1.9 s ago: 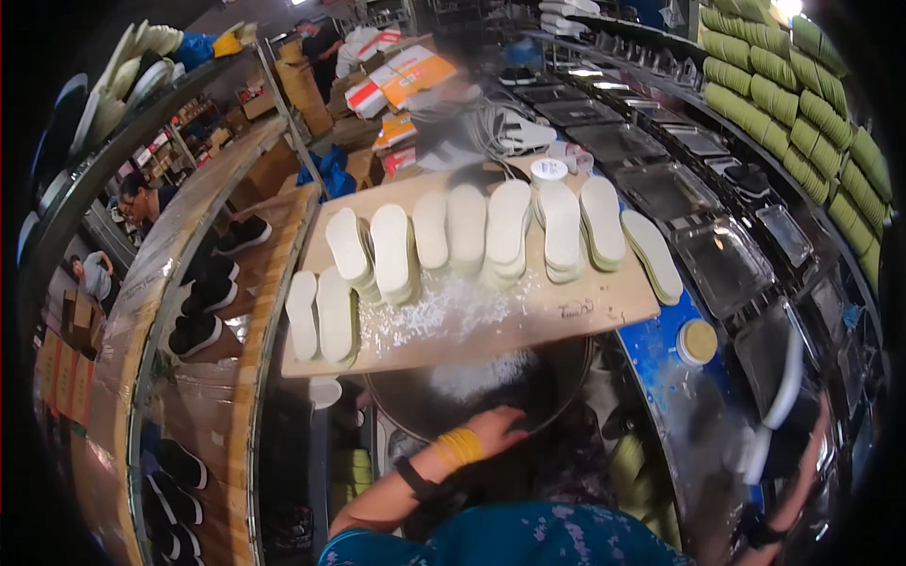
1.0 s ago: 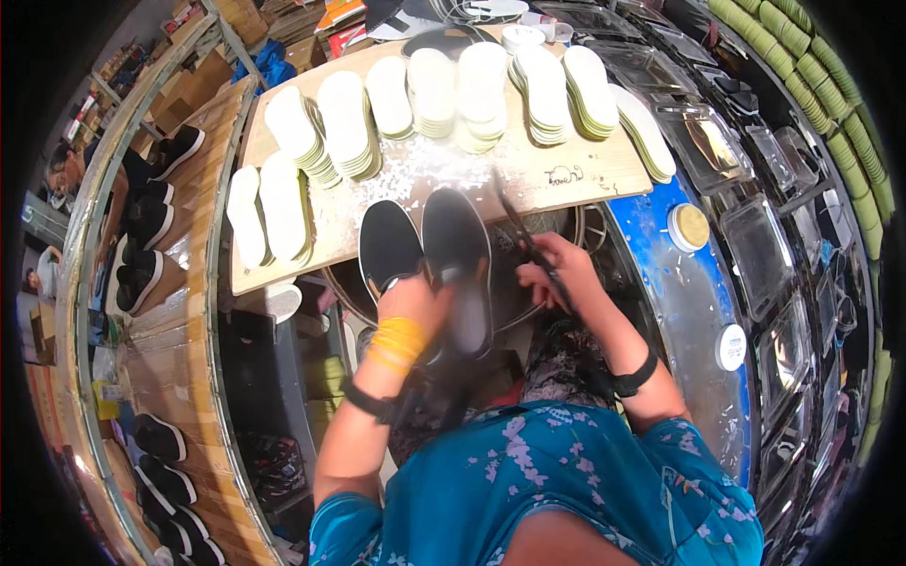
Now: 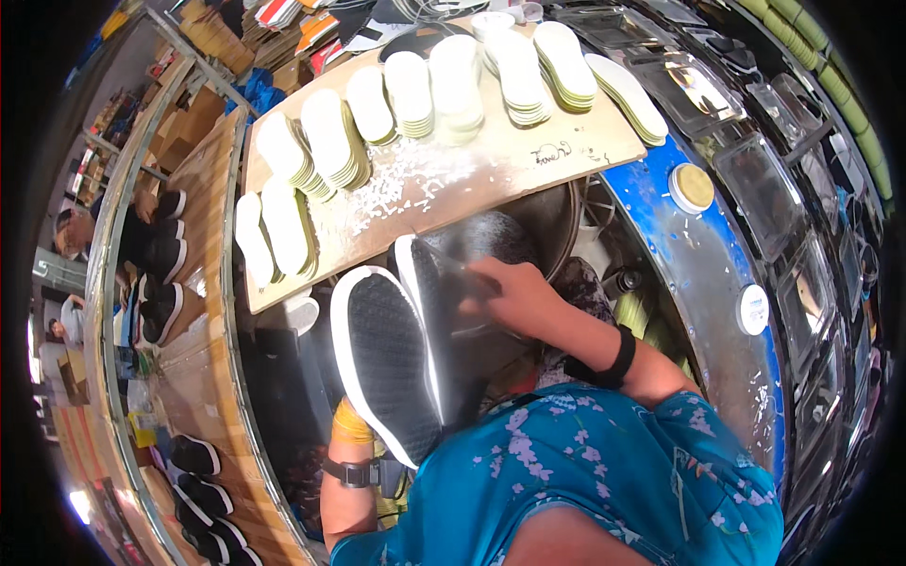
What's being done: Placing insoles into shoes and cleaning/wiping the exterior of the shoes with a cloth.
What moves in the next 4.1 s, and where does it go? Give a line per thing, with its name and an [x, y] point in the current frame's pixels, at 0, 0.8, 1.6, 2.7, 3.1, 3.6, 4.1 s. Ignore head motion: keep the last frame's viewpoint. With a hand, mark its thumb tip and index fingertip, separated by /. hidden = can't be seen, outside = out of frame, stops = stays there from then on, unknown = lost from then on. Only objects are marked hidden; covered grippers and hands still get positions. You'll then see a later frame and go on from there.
pair of black slip-on shoes: [403, 354] [385, 318] [421, 260] [428, 265] stops
black scissors: [467, 280] [690, 259] [718, 300] stops
white and green insole: [280, 144] [280, 144] [280, 144] [281, 140] [224, 183] [383, 341] [407, 322]
white and green insole: [326, 132] [326, 132] [326, 132] [326, 122] [410, 64] [496, 299] [463, 341]
left hand: [390, 337]/[395, 305] [379, 345]/[391, 322] [426, 288]/[414, 269] [318, 161]/[309, 156] [181, 233]/[192, 224] [375, 416]/[368, 397] [421, 390]/[428, 359]
right hand: [467, 310]/[475, 276] [675, 263]/[687, 252] [503, 285]/[493, 243] [357, 162]/[352, 156] [521, 33]/[515, 14] [564, 332]/[548, 317] [514, 430]/[481, 424]

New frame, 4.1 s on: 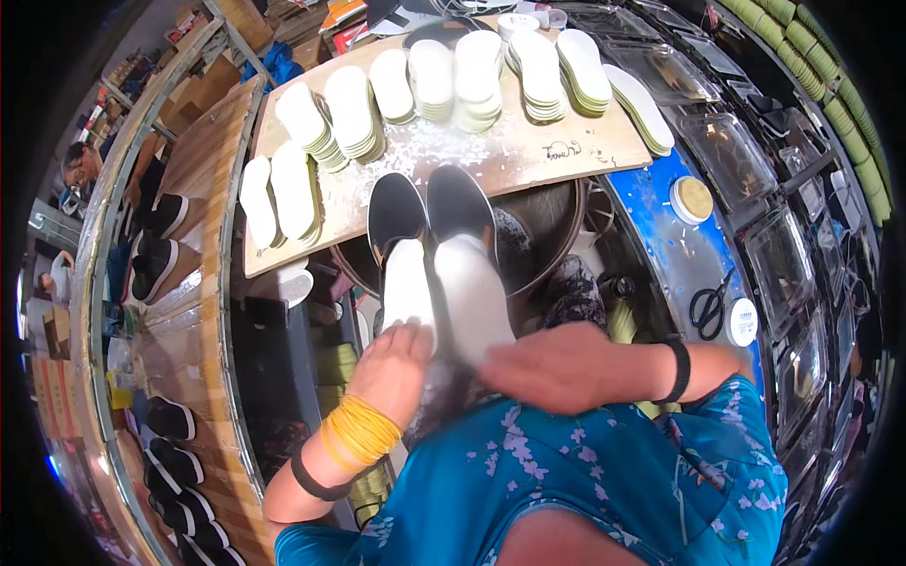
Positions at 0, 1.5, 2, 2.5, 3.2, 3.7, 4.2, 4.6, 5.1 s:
pair of black slip-on shoes: [432, 241] [432, 241] [432, 241] [432, 241] [433, 246] [434, 243] [266, 171] [164, 164] hidden
white and green insole: [408, 290] [406, 271] [409, 258] [418, 292] [403, 266] hidden hidden hidden hidden
white and green insole: [473, 297] [462, 255] [462, 253] [462, 250] [447, 258] [463, 289] [254, 166] hidden hidden
left hand: [415, 361]/[424, 331] [410, 317]/[403, 314] [423, 308]/[419, 305] [427, 278]/[426, 281] [382, 282]/[391, 277] [441, 256]/[431, 252] [245, 162]/[246, 158] [180, 150]/[173, 151] [485, 296]/[483, 278]
right hand: [513, 399]/[483, 385] [480, 302]/[482, 299] [478, 316]/[482, 308] [463, 296]/[461, 293] [444, 287]/[437, 287] [472, 263]/[473, 250] [486, 250]/[482, 241] [469, 248]/[466, 238] [583, 276]/[581, 266]

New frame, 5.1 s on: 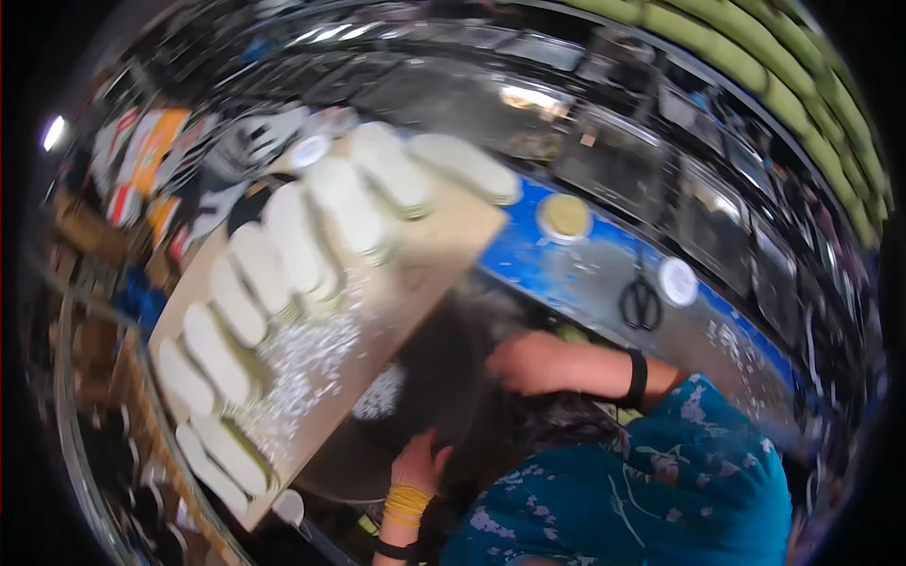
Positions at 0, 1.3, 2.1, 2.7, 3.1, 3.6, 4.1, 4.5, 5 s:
left hand: [443, 449]/[430, 433] [443, 437]/[429, 437] [414, 433]/[398, 427] [423, 377]/[412, 375] [422, 368]/[416, 368] [427, 351]/[428, 351] [445, 303]/[452, 306] [446, 339]/[459, 338] [439, 335]/[461, 334]
right hand: [511, 384]/[504, 373] [517, 403]/[499, 392] [636, 273]/[625, 254] [806, 69]/[812, 53] [779, 28]/[786, 10] [774, 35]/[777, 18] unknown

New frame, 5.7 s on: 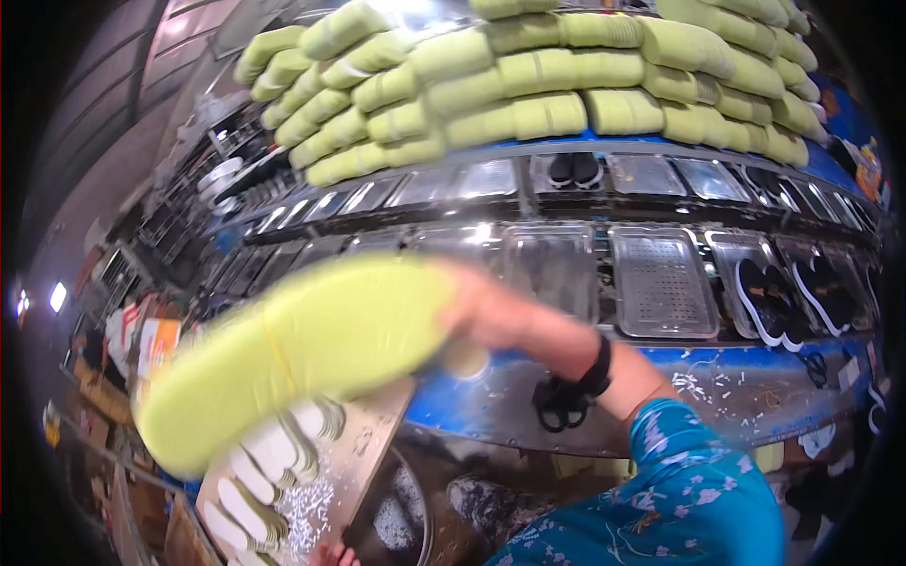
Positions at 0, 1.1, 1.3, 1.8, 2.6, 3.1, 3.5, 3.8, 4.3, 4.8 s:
stack of white and green insoles: [297, 354] outside outside outside outside outside outside outside outside outside
stack of white and green insoles: hidden [369, 563] outside [372, 564] [374, 565] [365, 556] outside outside [257, 440] [267, 436]
left hand: [298, 553]/[326, 538] outside outside outside outside outside outside outside outside outside
right hand: [426, 320]/[398, 275] outside outside outside outside outside outside outside [247, 461]/[259, 436] outside

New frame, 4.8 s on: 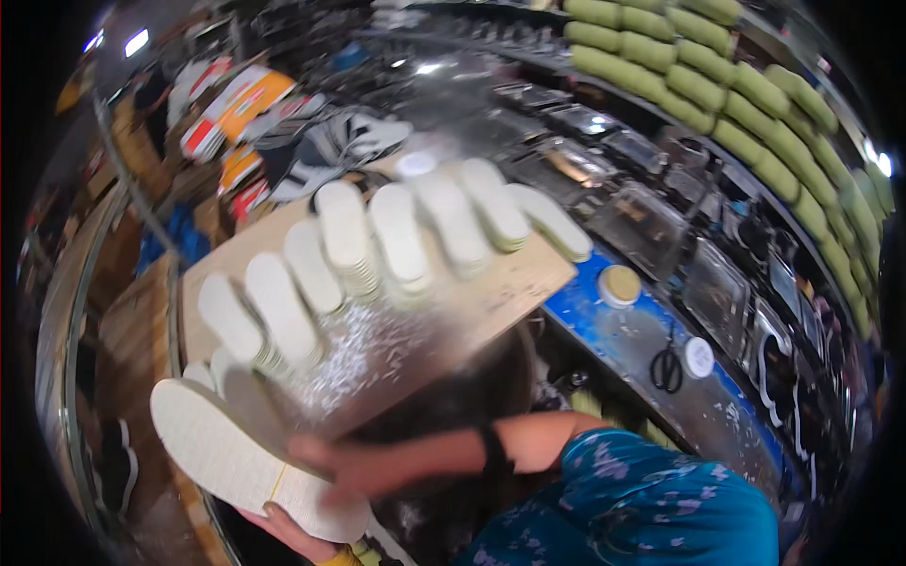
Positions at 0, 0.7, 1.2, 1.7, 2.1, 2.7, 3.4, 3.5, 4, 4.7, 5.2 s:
stack of white and green insoles: [255, 463] [407, 510] [416, 502] [298, 239] [306, 249] stops
pair of black slip-on shoes: [776, 379] [776, 379] [776, 379] [776, 379] [776, 379] [776, 379] [763, 343] [769, 343] [545, 364] [405, 442] [374, 459]
left hand: [262, 509]/[235, 485] outside [242, 493]/[210, 460] [415, 462]/[400, 447] [410, 461]/[396, 448] [392, 463]/[382, 454] [398, 457]/[383, 453] [392, 461]/[379, 456] [422, 464]/[393, 422] [409, 451]/[382, 456] [369, 477]/[360, 471]
right hand: [330, 507]/[287, 442] [506, 504]/[448, 481] [498, 498]/[447, 480] [307, 270]/[314, 249] [308, 264]/[324, 251] [443, 385]/[425, 350] [755, 367]/[763, 359] [762, 354]/[767, 355] [554, 440]/[574, 430] [662, 366]/[668, 359] [678, 357]/[674, 347]

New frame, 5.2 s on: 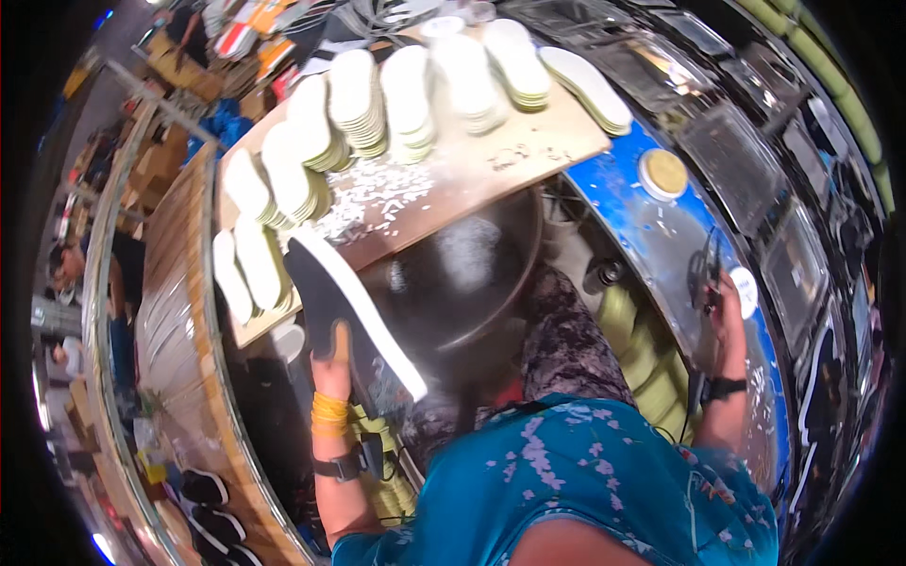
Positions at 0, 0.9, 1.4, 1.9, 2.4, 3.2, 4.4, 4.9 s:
black scissors: [708, 272] [384, 310] [389, 312] [661, 264] [702, 295] stops
pair of black slip-on shoes: [351, 314] hidden hidden hidden hidden [396, 300] stops
white and green insole: [231, 276] [231, 276] [231, 276] [231, 276] [231, 276] [221, 265] [257, 340] [381, 368]
white and green insole: [259, 262] [259, 262] [259, 262] [259, 262] [259, 262] [259, 262] [425, 192] [404, 395]
right hand: [715, 280]/[715, 268] [401, 345]/[404, 307] [417, 356]/[417, 311] [655, 269]/[665, 253] [600, 269]/[605, 244] [309, 242]/[301, 226] [531, 119]/[519, 81] [456, 452]/[424, 450]

